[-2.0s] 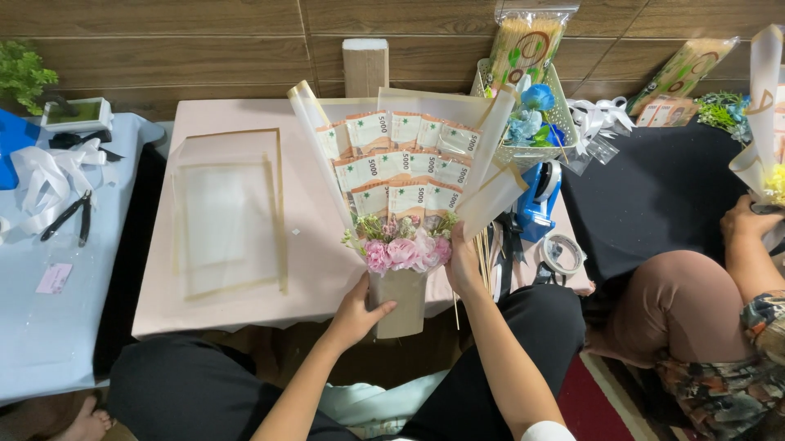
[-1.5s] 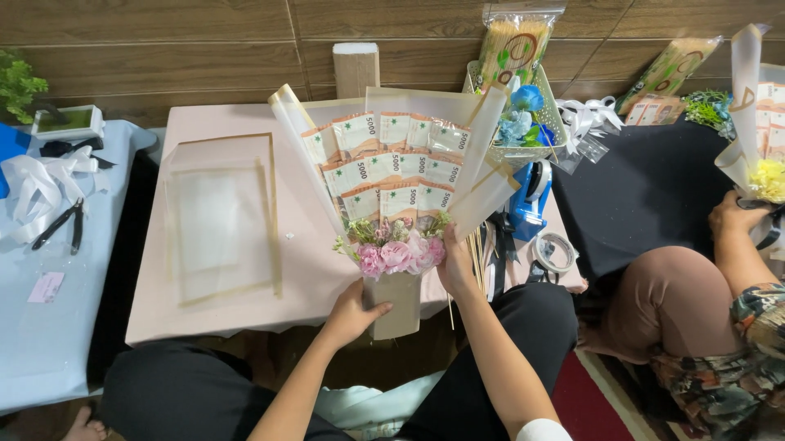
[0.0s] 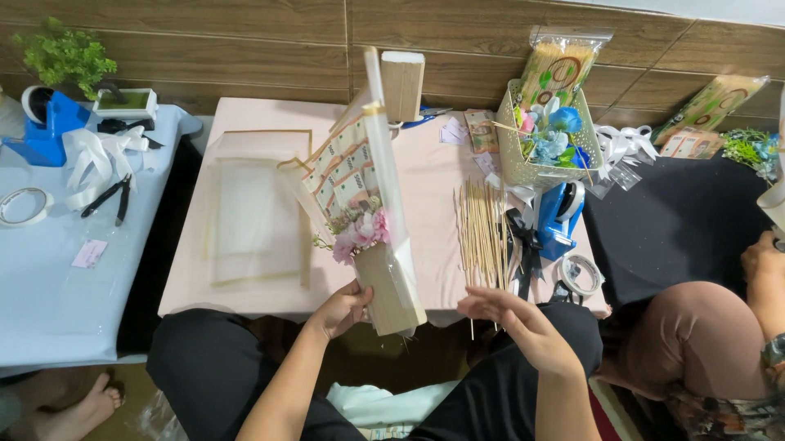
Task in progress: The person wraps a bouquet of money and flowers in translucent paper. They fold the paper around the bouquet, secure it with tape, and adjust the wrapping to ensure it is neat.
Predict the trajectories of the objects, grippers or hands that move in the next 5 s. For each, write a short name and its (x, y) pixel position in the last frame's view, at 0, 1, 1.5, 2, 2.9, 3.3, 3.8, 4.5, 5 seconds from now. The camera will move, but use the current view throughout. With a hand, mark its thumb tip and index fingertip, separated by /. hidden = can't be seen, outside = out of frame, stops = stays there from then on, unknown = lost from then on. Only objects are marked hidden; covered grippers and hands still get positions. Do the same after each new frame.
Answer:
money and pink flower bouquet: (362, 206) (340, 195) (329, 196) (337, 205) (339, 205) (340, 204) (345, 203) (363, 213) (365, 214)
left hand: (372, 288)/(382, 278) (349, 284)/(362, 276) (353, 292)/(370, 292) (357, 302)/(373, 301) (363, 317)/(380, 318) (365, 319)/(382, 319) (366, 325)/(382, 324) stops
right hand: (505, 313)/(469, 289) (479, 439)/(471, 418) unknown

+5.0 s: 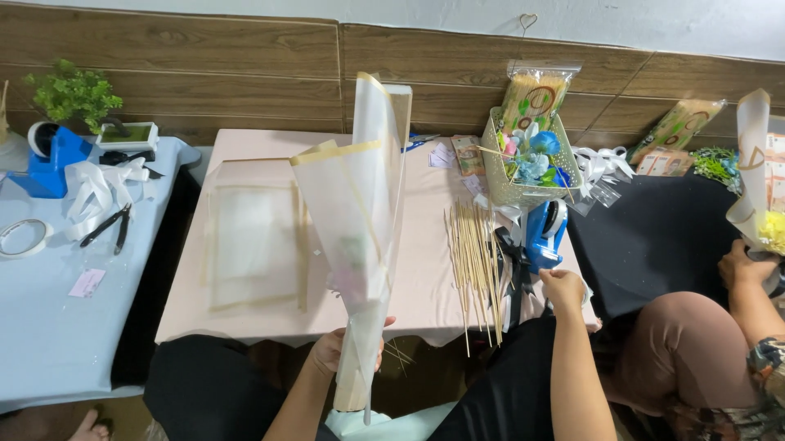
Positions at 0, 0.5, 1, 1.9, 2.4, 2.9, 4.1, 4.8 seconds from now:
money and pink flower bouquet: (356, 239) (369, 248) (379, 254) (385, 259) (384, 258) (385, 258) (386, 258) (391, 259)
right hand: (542, 273)/(549, 274) (482, 216)/(478, 202) (441, 169)/(445, 171) (428, 173)/(426, 174) (429, 172)/(425, 171) (424, 178)/(425, 172) (420, 180)/(423, 164) (431, 158)/(436, 161)

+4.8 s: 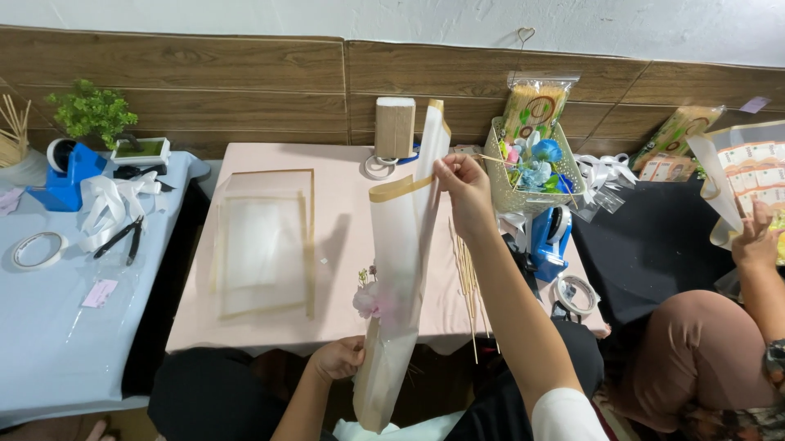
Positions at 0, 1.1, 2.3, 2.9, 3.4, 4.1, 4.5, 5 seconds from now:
money and pink flower bouquet: (400, 263) (416, 239) (405, 239) stops
translucent gold-edged wrapping sheet: (265, 244) (265, 244) (251, 251) (262, 259) (257, 262) (267, 255) (284, 238) (266, 277)
left hand: (365, 358)/(384, 354) (420, 300)/(387, 293) (210, 300)/(210, 303) (253, 317)/(240, 305) (248, 332)/(240, 312) (314, 293)/(296, 272) (256, 275)/(288, 282) (271, 316)/(252, 300)
right hand: (438, 164)/(443, 166) (420, 302)/(448, 285) (354, 341)/(351, 337) (338, 306)/(355, 293) (328, 308)/(357, 289) (329, 328)/(320, 296) (350, 276)/(347, 256) (345, 329)/(375, 294)

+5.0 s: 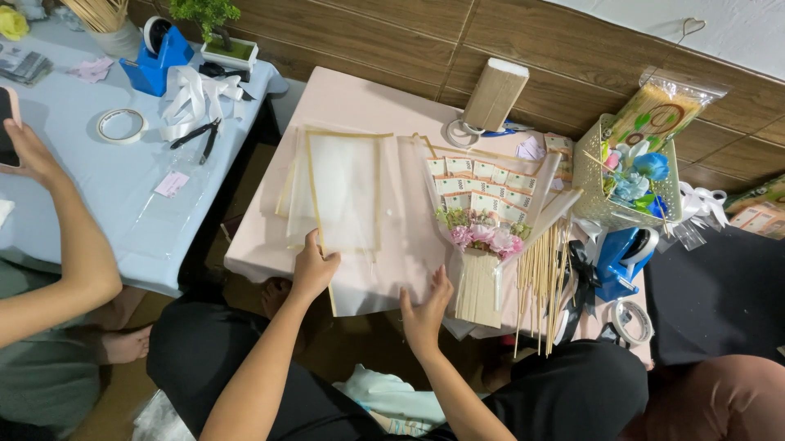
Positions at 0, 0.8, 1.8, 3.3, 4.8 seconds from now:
translucent gold-edged wrapping sheet: (358, 220) (388, 218) (395, 209) (397, 204) (407, 200)
left hand: (337, 257)/(319, 235) (402, 236)/(384, 217) (387, 178)/(392, 176) (416, 265)/(413, 238) (424, 269)/(414, 241)
right hand: (405, 291)/(444, 266) (409, 273)/(396, 271) (414, 271)/(422, 261) (418, 276)/(428, 260) (500, 283)/(523, 275)

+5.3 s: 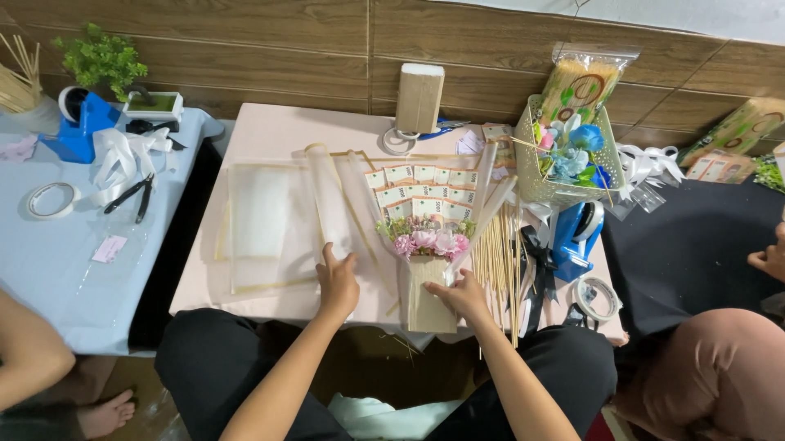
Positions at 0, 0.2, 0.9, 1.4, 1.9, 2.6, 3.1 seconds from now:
translucent gold-edged wrapping sheet: (337, 227) (340, 226) (344, 231) (337, 242) (359, 261) (371, 267) (359, 259)
left hand: (344, 282)/(353, 263) (348, 276)/(330, 249) (358, 275)/(335, 262) (349, 290)/(328, 279) (384, 312)/(367, 301) (397, 305)/(389, 301) (376, 305)/(363, 295)
right hand: (422, 286)/(461, 273) (421, 286)/(460, 271) (414, 291)/(460, 268) (430, 279)/(462, 271) (437, 283)/(436, 285) (441, 279)/(432, 286) (447, 276)/(436, 280)

